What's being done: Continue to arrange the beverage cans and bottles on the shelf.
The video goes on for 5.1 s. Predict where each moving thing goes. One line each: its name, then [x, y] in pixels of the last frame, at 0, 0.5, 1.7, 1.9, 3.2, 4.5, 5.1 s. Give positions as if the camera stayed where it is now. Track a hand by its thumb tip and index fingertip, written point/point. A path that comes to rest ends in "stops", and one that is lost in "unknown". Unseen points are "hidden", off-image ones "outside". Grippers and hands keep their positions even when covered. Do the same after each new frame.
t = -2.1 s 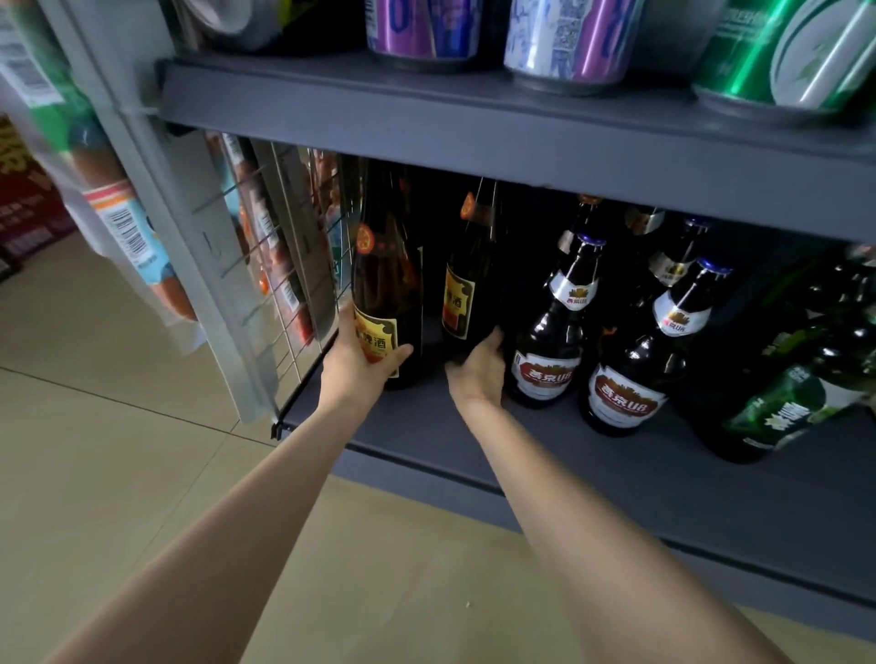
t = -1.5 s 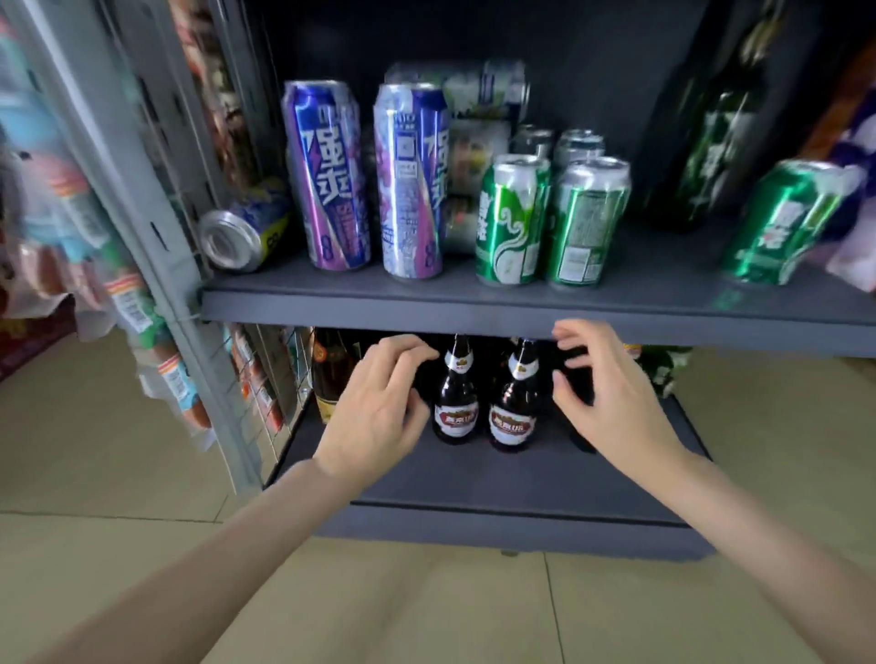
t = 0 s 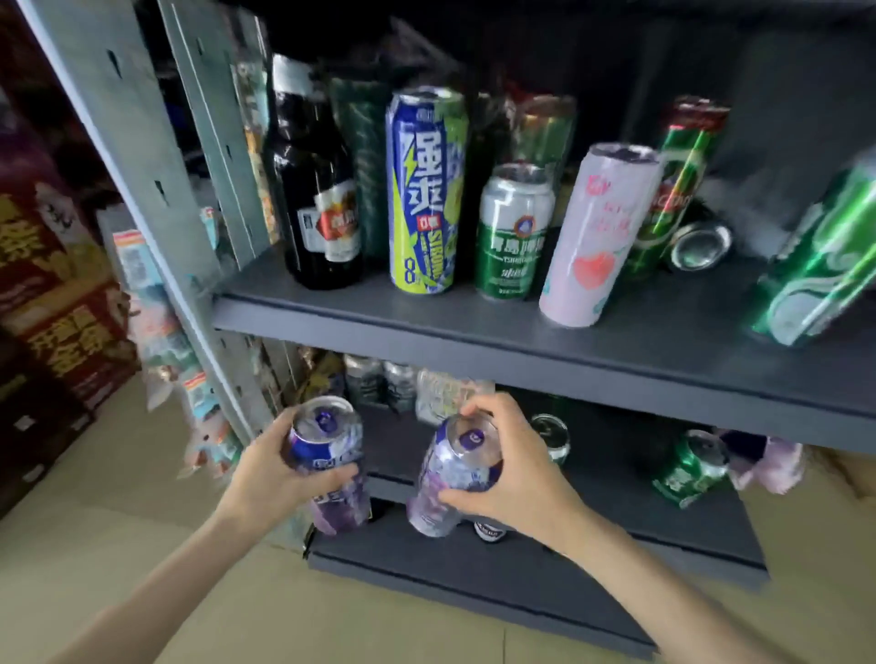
tall blue and purple can: [330, 463] [514, 173] outside outside hidden hidden hidden

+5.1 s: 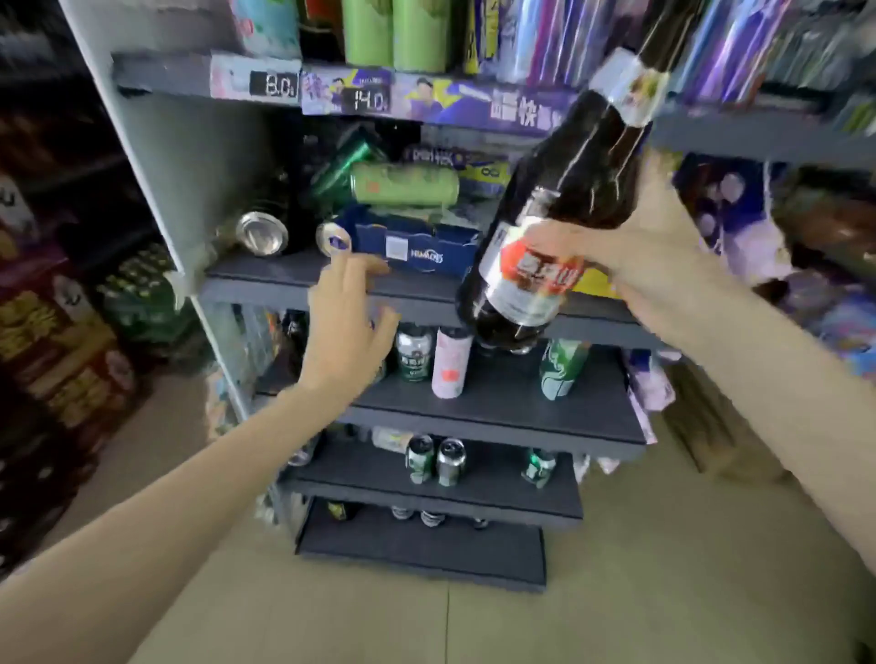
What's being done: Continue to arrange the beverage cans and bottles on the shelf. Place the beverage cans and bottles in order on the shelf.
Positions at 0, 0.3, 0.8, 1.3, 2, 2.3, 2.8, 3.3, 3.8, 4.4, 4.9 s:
brown beer bottle with green cap: [561, 205] [428, 487] [416, 559] [437, 547] [459, 536] [459, 535] [459, 534] [456, 520] [450, 531] stops
short green beer can: [450, 461] [450, 461] [450, 461] [450, 461] [450, 461] [450, 461] [450, 461] [450, 461] [450, 461] [453, 469] [477, 466]
left hand: [381, 298]/[381, 269] [334, 495]/[338, 478] [344, 549]/[347, 534] [381, 534]/[381, 518] [439, 524]/[419, 501] [441, 518]/[420, 494] [443, 516]/[425, 488] [421, 532]/[424, 510] [386, 541]/[398, 529] [397, 490]/[399, 466] [425, 476]/[413, 452]
right hand: [525, 248]/[564, 156] [410, 515]/[429, 463] [405, 578]/[418, 543] [424, 559]/[442, 530] [446, 548]/[466, 521] [445, 548]/[465, 521] [444, 546]/[465, 520] [440, 530]/[465, 509] [455, 549]/[462, 530] [441, 482]/[457, 455] [470, 470]/[493, 443]

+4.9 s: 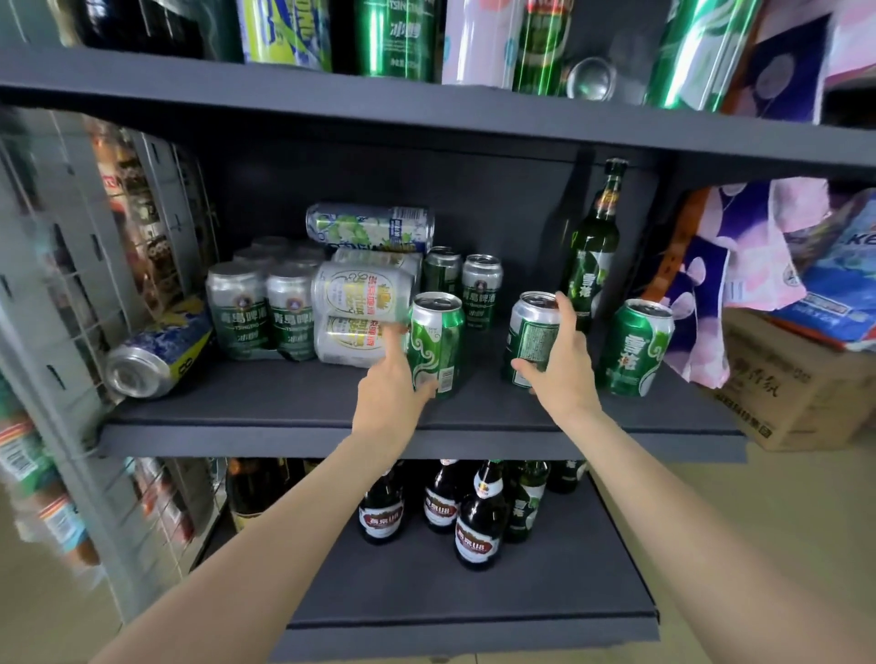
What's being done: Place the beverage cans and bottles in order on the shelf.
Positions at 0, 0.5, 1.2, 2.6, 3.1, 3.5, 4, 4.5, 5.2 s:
short green beer can: [434, 344] [449, 333] [450, 306] [450, 306] [450, 306] [450, 306] [450, 306] [450, 306] hidden
short green beer can: [635, 348] [623, 345] [588, 332] [588, 332] [588, 332] [588, 332] [588, 332] [588, 332] hidden
blue and yellow lemon Strong can: [160, 350] [160, 350] [160, 350] [180, 327] [160, 383] [178, 399] [113, 274] hidden hidden
blue and silver green-grape can: [370, 226] [370, 226] [370, 226] [359, 331] [363, 366] [371, 387] [507, 245] hidden hidden
left hand: [432, 373]/[403, 325] [440, 363]/[421, 324] [295, 369]/[283, 335] [192, 369]/[146, 307] [193, 398]/[148, 397] [218, 421]/[195, 439] [80, 254]/[134, 380] unknown
right hand: [516, 360]/[557, 291] [617, 363]/[628, 303] [415, 273]/[420, 229] [334, 307]/[365, 257] [385, 406]/[393, 340] [378, 432]/[396, 375] [544, 259]/[489, 318] unknown

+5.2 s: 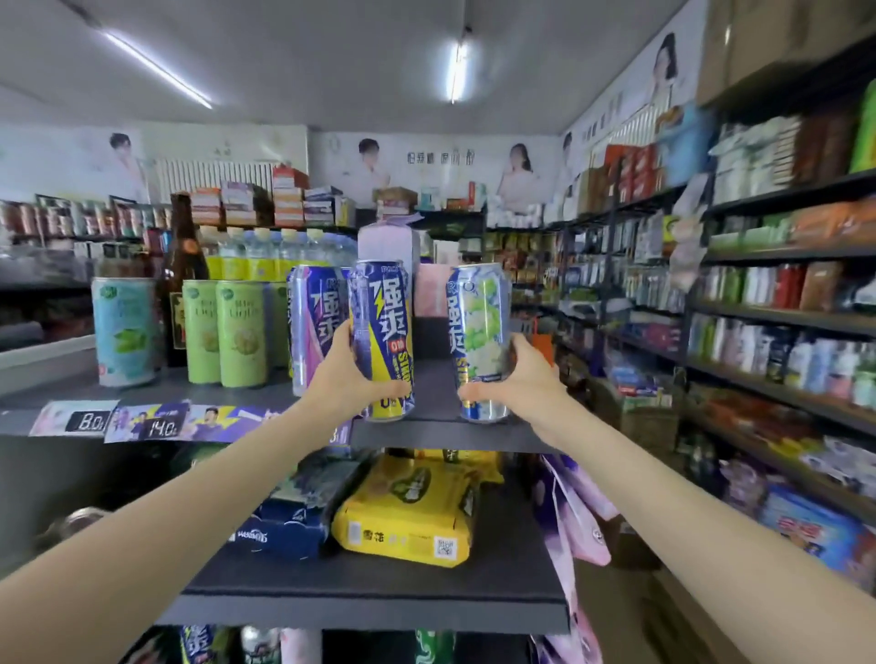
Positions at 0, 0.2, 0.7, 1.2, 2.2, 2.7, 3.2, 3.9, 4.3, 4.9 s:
blue and yellow lemon Strong can: [382, 340] [402, 335] [424, 325] [434, 317] [424, 315] stops
blue and silver green-grape can: [479, 342] [481, 338] [483, 335] [482, 334] [444, 326] [431, 323] stops
yellow beer multipack: [408, 507] [408, 507] [408, 507] [408, 507] [408, 507] [408, 507] [415, 504] [433, 525] [426, 501] [433, 487]
left hand: [411, 389]/[367, 323] [425, 382]/[383, 316] [446, 371]/[397, 337] [442, 357]/[411, 340] [374, 381]/[377, 381] [350, 517]/[359, 484] [369, 523]/[347, 495] [393, 567]/[369, 514] [361, 490]/[359, 463] [408, 489]/[364, 434]
right hand: [456, 389]/[486, 339] [448, 380]/[482, 343] [453, 371]/[500, 331] [455, 371]/[495, 335] [422, 370]/[469, 334] [485, 439]/[482, 413] [443, 536]/[457, 490] [477, 574]/[490, 519] [460, 499]/[489, 470] [439, 516]/[500, 463]

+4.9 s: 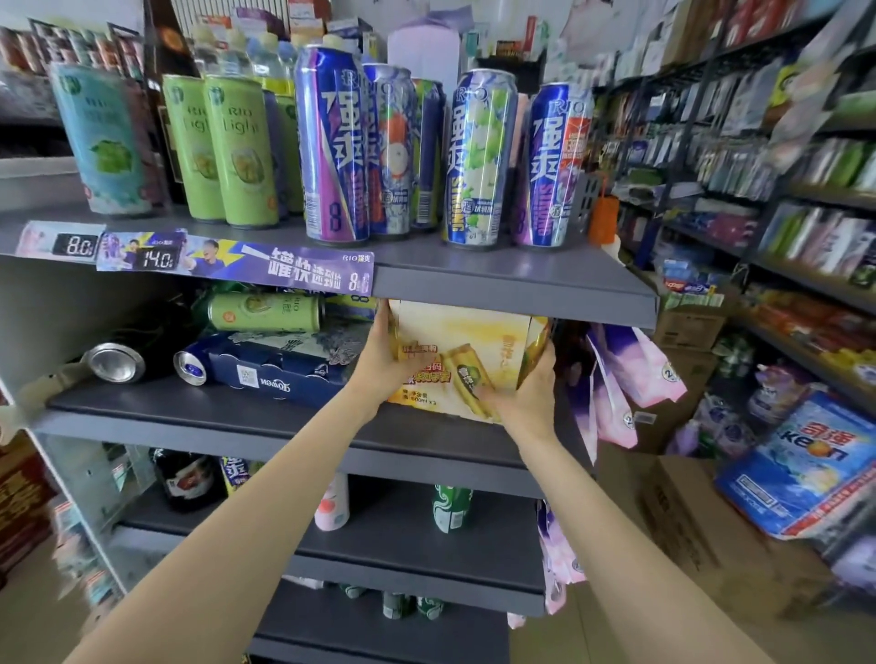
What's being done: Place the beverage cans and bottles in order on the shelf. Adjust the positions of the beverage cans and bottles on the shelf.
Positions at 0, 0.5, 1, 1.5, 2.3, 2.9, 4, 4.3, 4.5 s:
yellow beer multipack: [463, 359] [462, 345] [314, 331] stops
light green RIO Light can: [264, 312] [264, 312] [264, 312] [244, 318] [53, 232] [165, 148] [186, 150] stops
blue and lime Strong can: [349, 307] [349, 307] [349, 307] [349, 307] [349, 307] [349, 307] [349, 307] [335, 301] [332, 301]
left hand: [437, 356]/[389, 295] [373, 394]/[379, 345] [219, 389]/[224, 345] [161, 396]/[180, 359] [5, 235]/[17, 198] [69, 191]/[59, 176] [214, 391]/[216, 341] [177, 405]/[200, 348] [179, 404]/[198, 348]
right hand: [468, 387]/[542, 340] [482, 386]/[533, 364] [322, 352]/[349, 317] [275, 344]/[290, 305] [38, 217]/[90, 139] [121, 124]/[161, 64] [292, 344]/[319, 309] [291, 320]/[323, 280] [279, 326]/[313, 282]

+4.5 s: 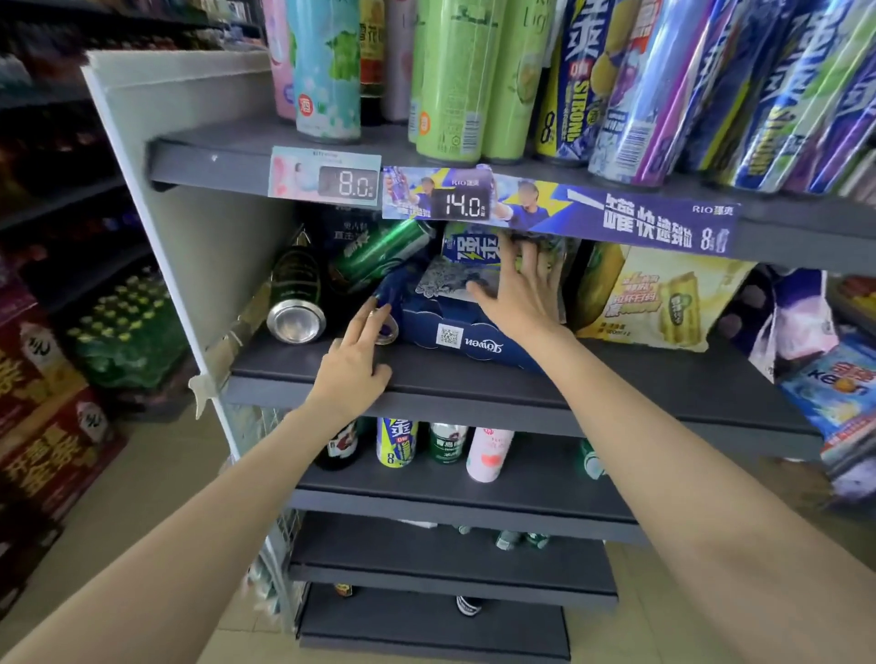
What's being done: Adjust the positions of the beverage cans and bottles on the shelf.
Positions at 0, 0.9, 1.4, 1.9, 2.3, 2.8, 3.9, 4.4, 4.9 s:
blue and lime Strong can: [493, 248] [504, 294] [655, 283] [768, 73] stops
dark blue beer multipack: [465, 315] [465, 315] [465, 315] [465, 315] [465, 315] [492, 314] [531, 296] [531, 290] [525, 287]
left hand: [376, 368]/[386, 305] [372, 366]/[385, 316] [397, 227]/[423, 189] [469, 169]/[459, 146] [453, 322]/[469, 280] [445, 333]/[409, 293] [457, 279]/[447, 250] [491, 303]/[447, 234] [423, 308]/[439, 260]
right hand: [471, 279]/[505, 227] [505, 322]/[517, 250] [621, 349]/[709, 264] [723, 68]/[811, 63] [731, 181]/[786, 133] [530, 345]/[577, 319] [618, 282]/[631, 276] [560, 299]/[627, 286] [528, 301]/[605, 288]

